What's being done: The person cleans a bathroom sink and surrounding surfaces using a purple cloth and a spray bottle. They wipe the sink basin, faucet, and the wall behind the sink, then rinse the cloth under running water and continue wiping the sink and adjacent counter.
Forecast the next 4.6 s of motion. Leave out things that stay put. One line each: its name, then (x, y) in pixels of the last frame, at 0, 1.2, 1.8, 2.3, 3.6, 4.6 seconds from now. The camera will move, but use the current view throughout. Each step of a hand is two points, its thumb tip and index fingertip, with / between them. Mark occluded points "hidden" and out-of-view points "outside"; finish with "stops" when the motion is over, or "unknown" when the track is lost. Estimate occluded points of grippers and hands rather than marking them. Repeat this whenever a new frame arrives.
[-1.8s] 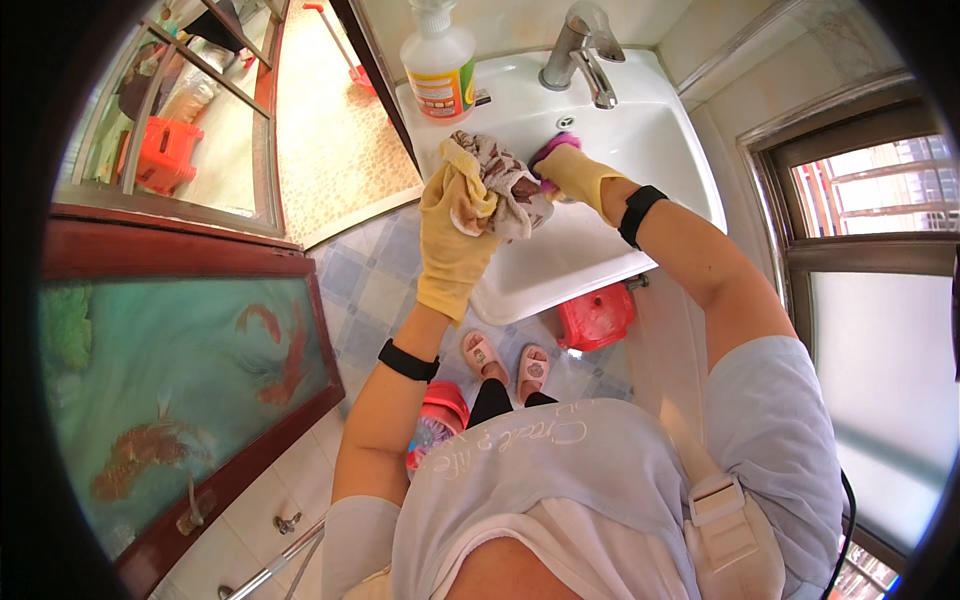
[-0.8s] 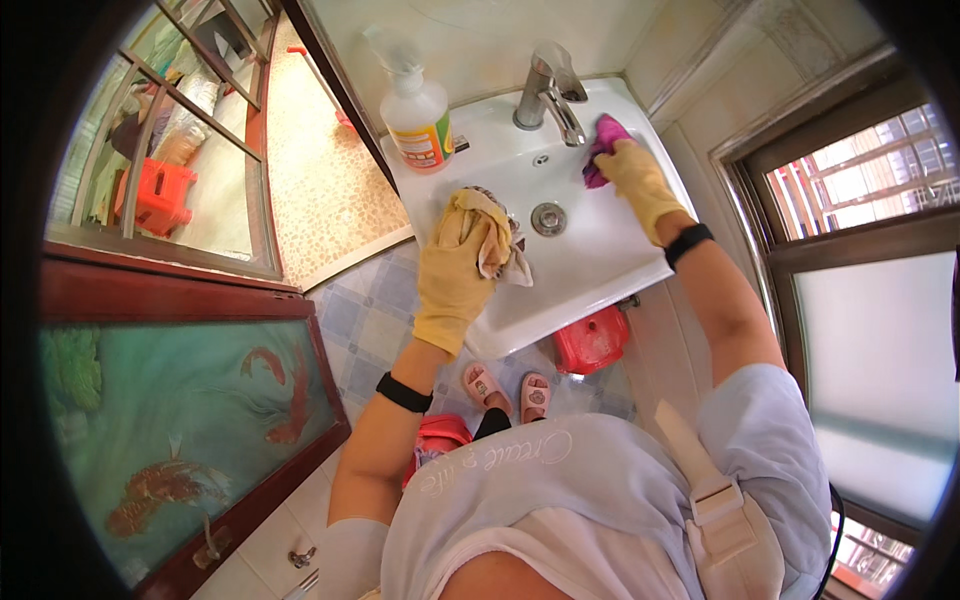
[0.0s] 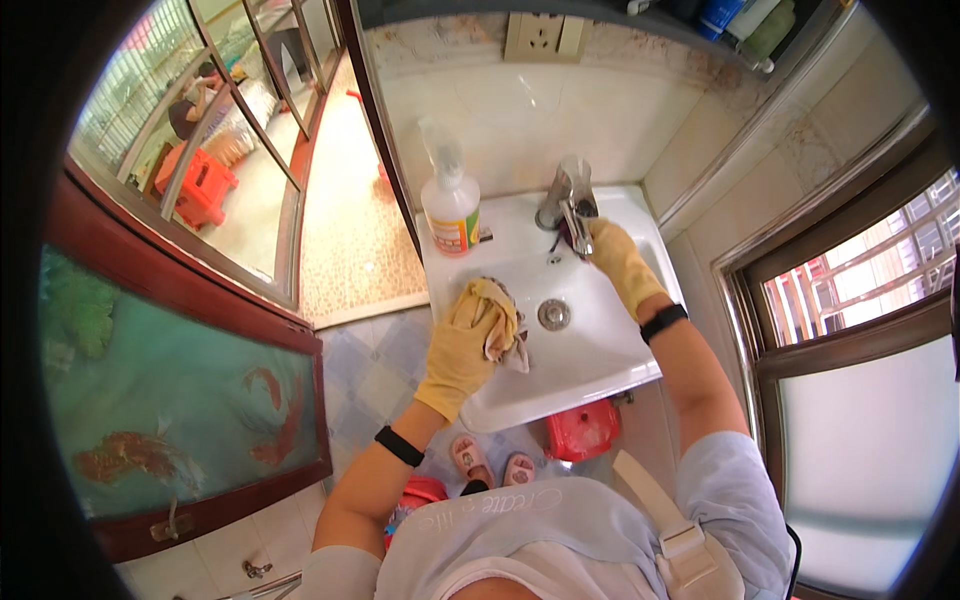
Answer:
purple cloth: (571, 228) (626, 255) (635, 283) (647, 294) (641, 287) (676, 301)
right hand: (580, 233)/(583, 229) (645, 257)/(642, 248) (647, 261)/(646, 257) (666, 284)/(660, 278) (659, 292)/(644, 283) (686, 301)/(682, 285)

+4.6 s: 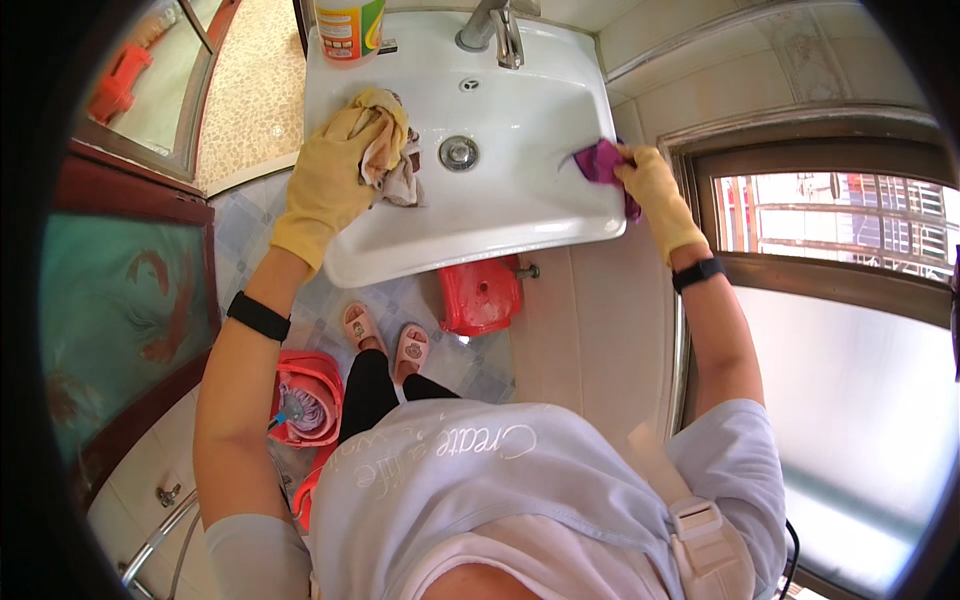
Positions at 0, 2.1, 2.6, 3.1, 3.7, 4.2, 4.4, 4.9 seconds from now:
purple cloth: (605, 167) (434, 264) (537, 229) (518, 223) (499, 238) (535, 229) (437, 241) (516, 237)
bundle of brown-patterned and yellow rags: (387, 147) (395, 151) (377, 157) (388, 147) (372, 148) (370, 152) (367, 152) (377, 157)
left hand: (374, 172)/(384, 114) (381, 160)/(393, 110) (363, 167)/(371, 108) (370, 163)/(374, 100) (354, 164)/(354, 96) (351, 171)/(353, 98) (349, 166)/(356, 91) (360, 170)/(363, 98)
right hand: (617, 168)/(615, 152) (452, 266)/(455, 257) (524, 234)/(537, 225) (512, 227)/(505, 222) (488, 226)/(491, 227) (506, 229)/(517, 225) (426, 246)/(460, 239) (476, 237)/(487, 229)

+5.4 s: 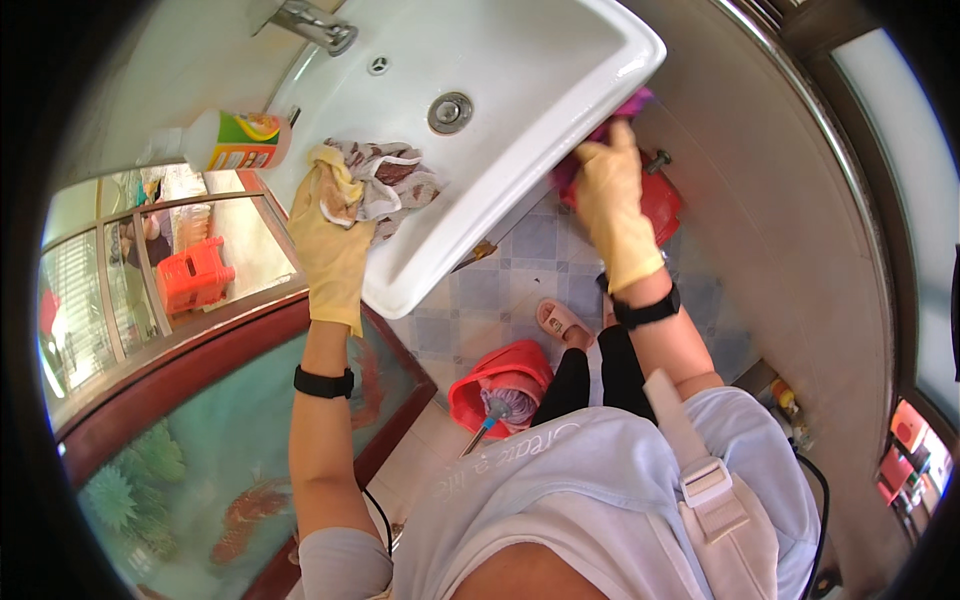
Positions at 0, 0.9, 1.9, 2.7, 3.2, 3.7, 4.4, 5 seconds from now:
purple cloth: (612, 120) (557, 232) (507, 237) (339, 221) (333, 214) (281, 156) (343, 151) (319, 142)
left hand: (369, 204)/(334, 153) (400, 326)/(385, 319) (407, 318)/(400, 293) (355, 226)/(325, 217) (351, 222)/(320, 207) (297, 160)/(278, 151) (368, 165)/(343, 150) (333, 144)/(314, 143)
right hand: (571, 148)/(583, 118) (551, 249)/(538, 206) (496, 225)/(479, 212) (448, 197)/(447, 179) (450, 206)/(450, 188) (440, 210)/(446, 190) (452, 204)/(461, 187) (447, 216)/(466, 193)

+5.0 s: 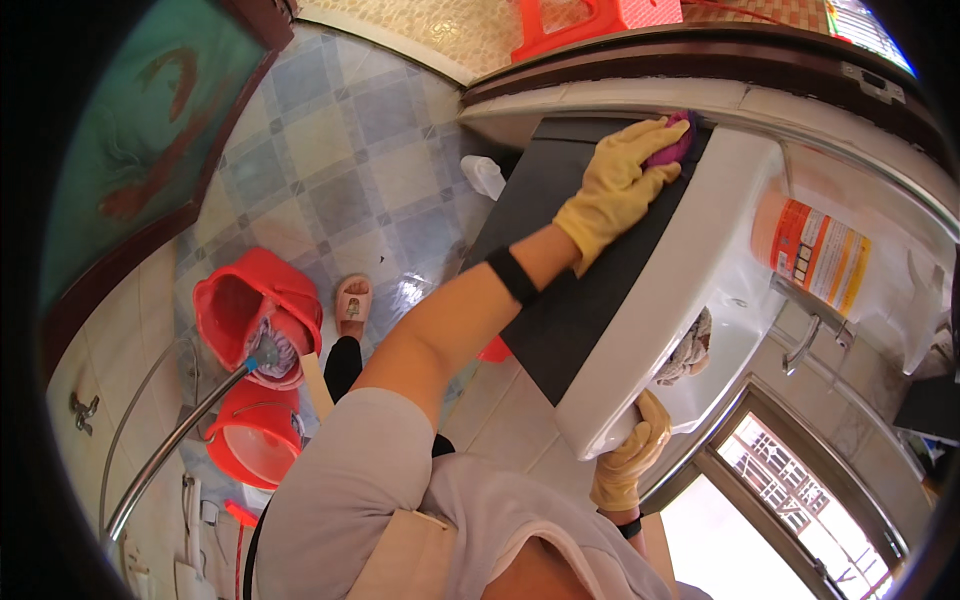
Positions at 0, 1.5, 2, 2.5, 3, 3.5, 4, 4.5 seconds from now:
purple cloth: (674, 141) (554, 183) (535, 256) (561, 279) (468, 235) (609, 273) (521, 308) (666, 423)
left hand: (667, 167)/(673, 128) (554, 208)/(550, 177) (540, 285)/(541, 257) (544, 307)/(560, 282) (475, 251)/(469, 236) (599, 294)/(600, 264) (503, 319)/(519, 304) (706, 431)/(708, 353)
right hand: (645, 421)/(640, 395) (647, 426)/(645, 402) (652, 420)/(647, 390) (650, 405)/(648, 378) (656, 418)/(654, 383) (649, 411)/(647, 382) (641, 391)/(646, 376) (680, 385)/(695, 361)

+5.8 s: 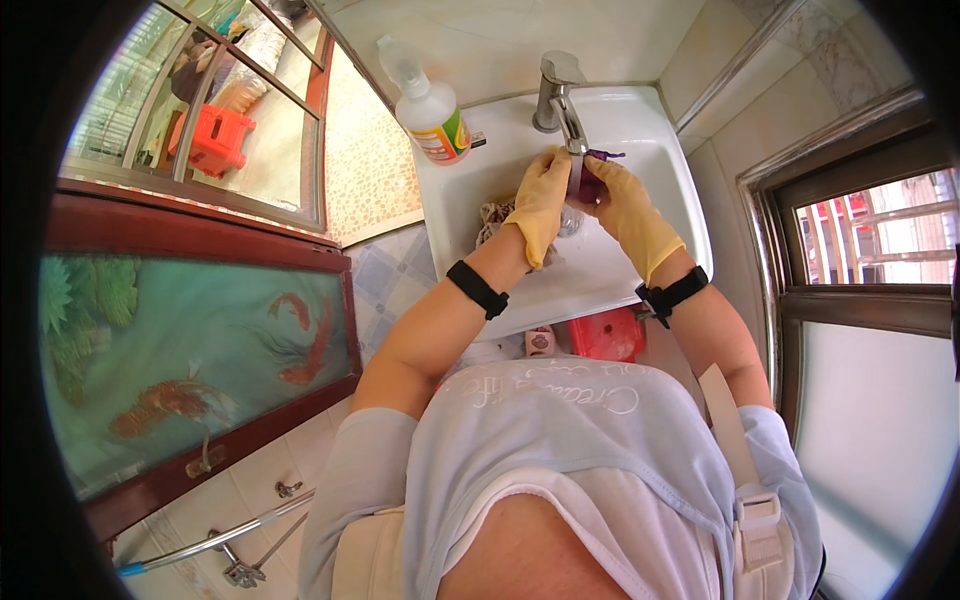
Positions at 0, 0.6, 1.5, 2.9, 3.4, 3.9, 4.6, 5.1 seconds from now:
purple cloth: (590, 178) (591, 181) (574, 185) (575, 182) (590, 169) (611, 81) (582, 181) (564, 172)
left hand: (568, 148)/(577, 155) (589, 183)/(579, 161) (551, 161)/(559, 174) (586, 189)/(577, 169) (583, 191)/(587, 167) (531, 197)/(529, 170) (576, 182)/(577, 180) (543, 144)/(562, 155)
right hand: (591, 154)/(580, 158) (599, 149)/(573, 162) (587, 187)/(582, 177) (586, 142)/(557, 163) (580, 145)/(573, 145) (588, 63)/(595, 74) (593, 147)/(589, 172) (595, 163)/(585, 174)

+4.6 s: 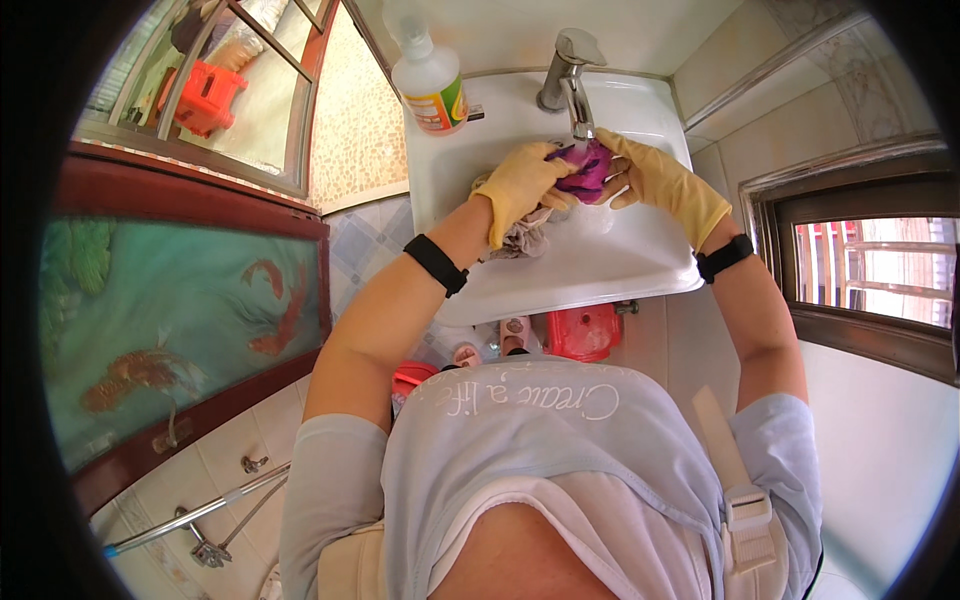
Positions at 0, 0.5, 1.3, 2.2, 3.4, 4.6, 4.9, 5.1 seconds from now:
purple cloth: (582, 168) (564, 156) (560, 180) (575, 169) (608, 85) (585, 176) (587, 167) (582, 175)
left hand: (575, 167)/(576, 166) (546, 124)/(564, 138) (564, 187)/(558, 155) (558, 190)/(560, 183) (517, 194)/(521, 178) (576, 180)/(576, 148) (578, 165)/(587, 152) (571, 171)/(576, 161)
right hand: (598, 134)/(590, 159) (598, 151)/(584, 161) (578, 188)/(582, 178) (591, 142)/(574, 144) (597, 113)/(584, 92) (601, 138)/(580, 146) (607, 129)/(572, 139) (592, 135)/(567, 140)

